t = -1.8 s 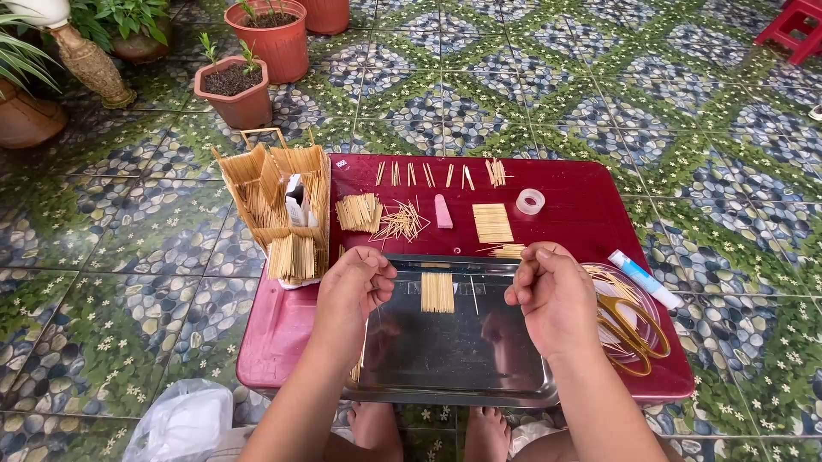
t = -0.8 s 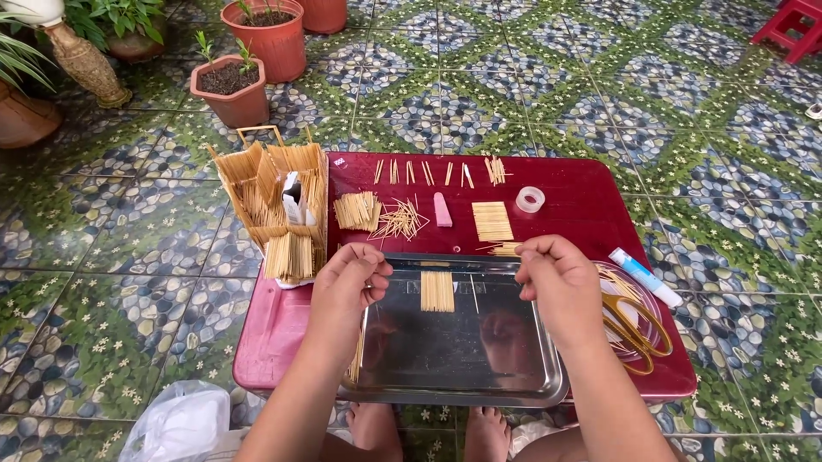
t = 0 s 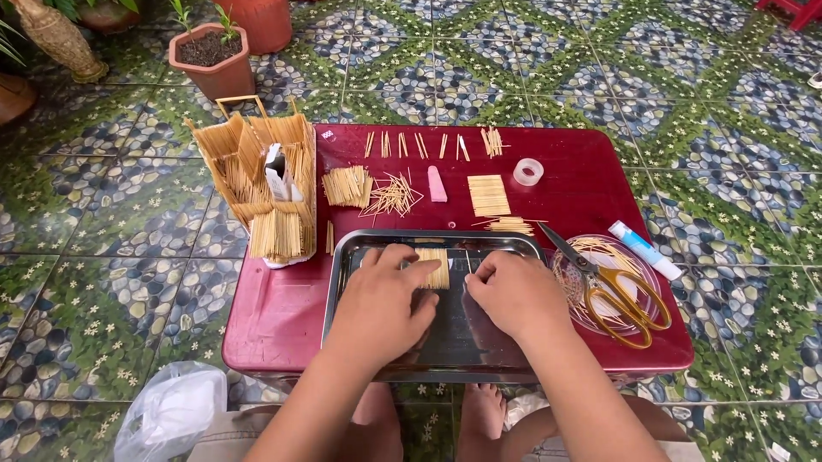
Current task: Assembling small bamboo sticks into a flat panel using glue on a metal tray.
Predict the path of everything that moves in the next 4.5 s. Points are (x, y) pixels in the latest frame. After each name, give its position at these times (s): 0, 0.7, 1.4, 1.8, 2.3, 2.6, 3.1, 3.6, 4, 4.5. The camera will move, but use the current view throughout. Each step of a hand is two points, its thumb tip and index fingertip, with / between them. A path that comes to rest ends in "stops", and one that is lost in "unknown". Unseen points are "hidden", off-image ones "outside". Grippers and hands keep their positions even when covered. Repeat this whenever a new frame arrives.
left hand: (430, 299)/(436, 268) (443, 314)/(443, 277) stops
right hand: (478, 281)/(482, 285) (485, 281)/(486, 280) (495, 285)/(486, 270) (491, 284)/(483, 264) (490, 285)/(483, 267) (491, 278)/(483, 256) (474, 287)/(477, 301) (478, 286)/(480, 296) (481, 285)/(486, 292) (478, 289)/(479, 298)

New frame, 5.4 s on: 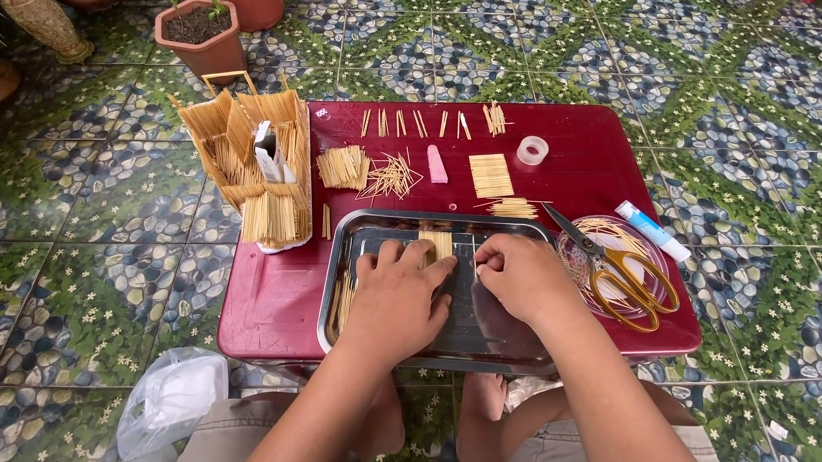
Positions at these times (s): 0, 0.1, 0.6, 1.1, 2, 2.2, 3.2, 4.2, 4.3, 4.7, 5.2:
left hand: (443, 297)/(447, 265) (443, 297)/(447, 266) (445, 296)/(447, 266) (433, 286)/(429, 254) (396, 255)/(406, 229) (368, 240)/(382, 217) (423, 288)/(435, 266) (424, 291)/(436, 268) (424, 292)/(436, 268) (424, 291)/(436, 267) (342, 278)/(337, 280)
right hand: (484, 272)/(479, 267) (485, 275)/(480, 257) (480, 272)/(479, 246) (472, 270)/(456, 255) (508, 249)/(487, 230) (535, 241)/(515, 223) (478, 274)/(459, 267) (482, 269)/(465, 258) (482, 272)/(463, 262) (478, 276)/(459, 265) (495, 253)/(483, 242)

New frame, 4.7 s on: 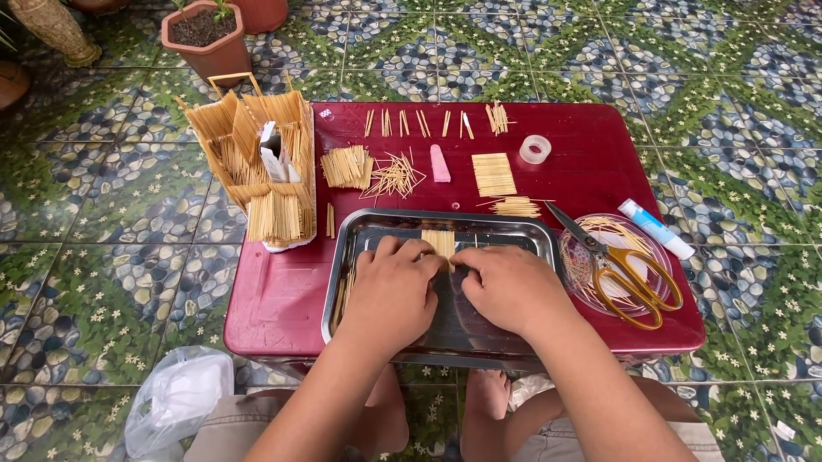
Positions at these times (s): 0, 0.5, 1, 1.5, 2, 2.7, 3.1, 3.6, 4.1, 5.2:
single thin bamboo stick: hidden hidden hidden hidden (368, 312) (394, 240) (441, 216) (449, 232) (435, 220) (441, 233)
left hand: (425, 288)/(437, 264) (342, 275)/(338, 277) (340, 298)/(341, 301) (341, 299)/(339, 300) (352, 297)/(334, 296) (395, 257)/(392, 265) (433, 238)/(436, 220) (440, 235)/(440, 222) (439, 228)/(441, 227) (442, 242)/(442, 243)
right hand: (479, 273)/(460, 262) (496, 249)/(484, 239) (494, 252)/(482, 242) (494, 255)/(484, 243) (493, 255)/(483, 245) (488, 252)/(475, 236) (465, 256)/(454, 206) (465, 237)/(466, 233) (463, 253)/(453, 239) (472, 261)/(445, 218)

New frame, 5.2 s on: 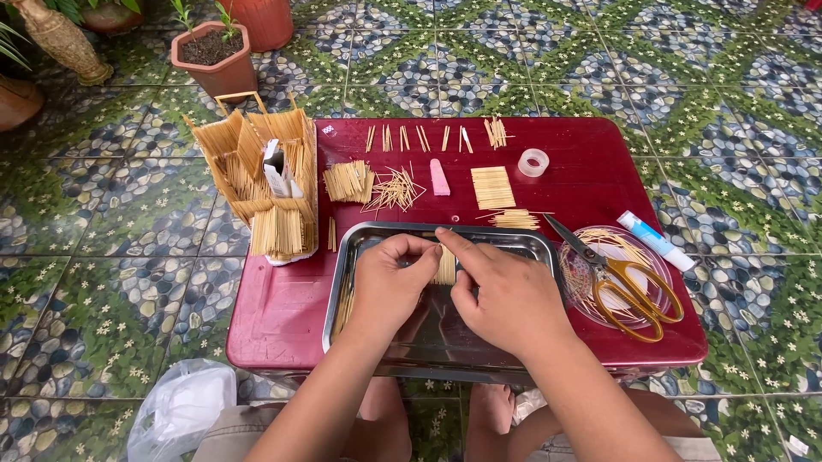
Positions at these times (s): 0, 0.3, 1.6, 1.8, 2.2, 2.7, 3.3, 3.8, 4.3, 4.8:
single thin bamboo stick: (438, 245) (433, 243) (445, 255) (446, 255) (447, 256) (454, 258) (469, 250) (465, 259) (467, 255) (457, 264)
left hand: (439, 254)/(440, 254) (435, 253)/(436, 254) (439, 271)/(448, 261) (442, 268)/(449, 261) (444, 268)/(449, 263) (445, 267)/(447, 266) (440, 264)/(442, 249) (446, 281)/(448, 260) (447, 288)/(448, 262) (447, 289)/(448, 261)
right hand: (468, 273)/(441, 231) (457, 288)/(441, 285) (454, 295)/(449, 229) (452, 296)/(449, 231) (451, 295)/(448, 233) (466, 262)/(461, 262) (481, 250)/(484, 255) (474, 262)/(478, 270) (478, 261)/(484, 267) (468, 267)/(474, 281)

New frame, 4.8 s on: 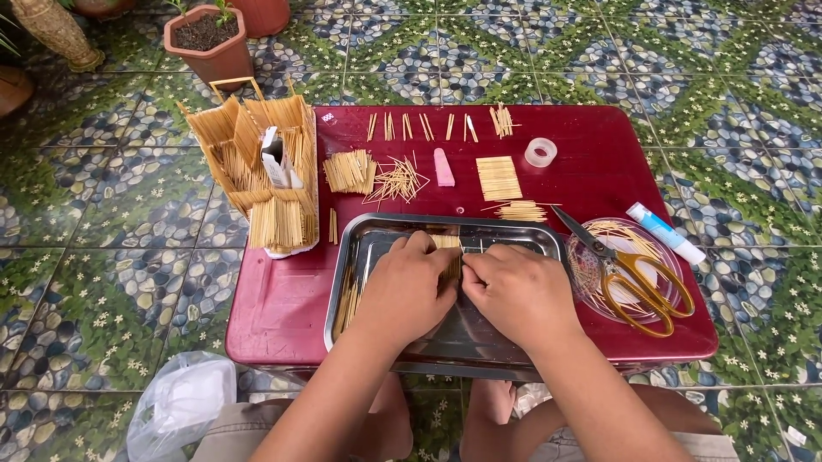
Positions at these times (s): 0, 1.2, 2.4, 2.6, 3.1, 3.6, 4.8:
metal tray: (452, 293) (452, 293) (440, 288) (439, 286) (440, 287) (434, 281) (434, 281)
single thin bamboo stick: (462, 257) (423, 224) (378, 227) (384, 230) (390, 233) (406, 161) (446, 226)
left hand: (452, 282)/(453, 253) (419, 233)/(429, 235) (376, 236)/(381, 235) (381, 238)/(384, 236) (386, 243)/(386, 240) (407, 174)/(407, 170) (434, 230)/(443, 228)
right hand: (474, 260)/(480, 273) (504, 222)/(500, 225) (525, 234)/(520, 241) (523, 230)/(519, 236) (521, 227)/(515, 231) (561, 128)/(551, 114) (462, 240)/(458, 224)

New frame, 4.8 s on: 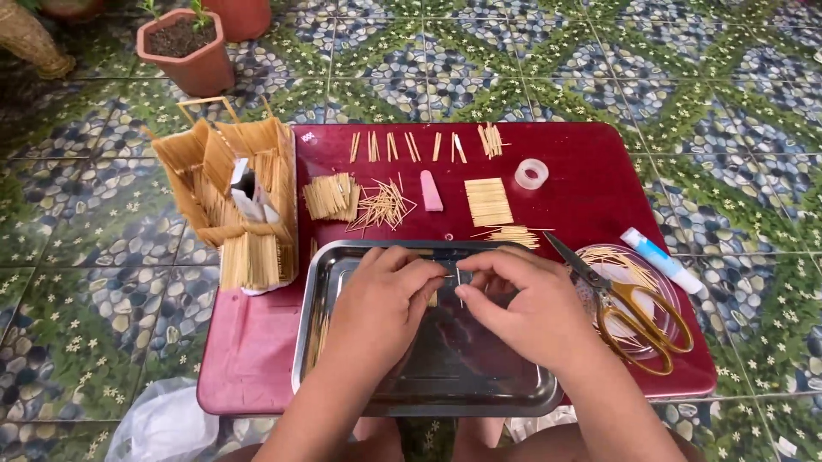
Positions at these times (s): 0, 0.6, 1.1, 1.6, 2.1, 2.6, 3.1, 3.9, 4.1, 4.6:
left hand: (435, 281)/(445, 277) (440, 285)/(453, 285) (425, 298)/(428, 273) (432, 313)/(441, 279) (432, 313)/(441, 281) (432, 313)/(441, 282) (430, 315)/(439, 282) (423, 321)/(430, 280) stops
right hand: (467, 292)/(463, 273) (466, 294)/(466, 293) (470, 281)/(471, 291) (456, 290)/(459, 301) (460, 295)/(461, 299) (456, 296)/(461, 302) (456, 299)/(462, 307) (455, 304)/(467, 315) stops

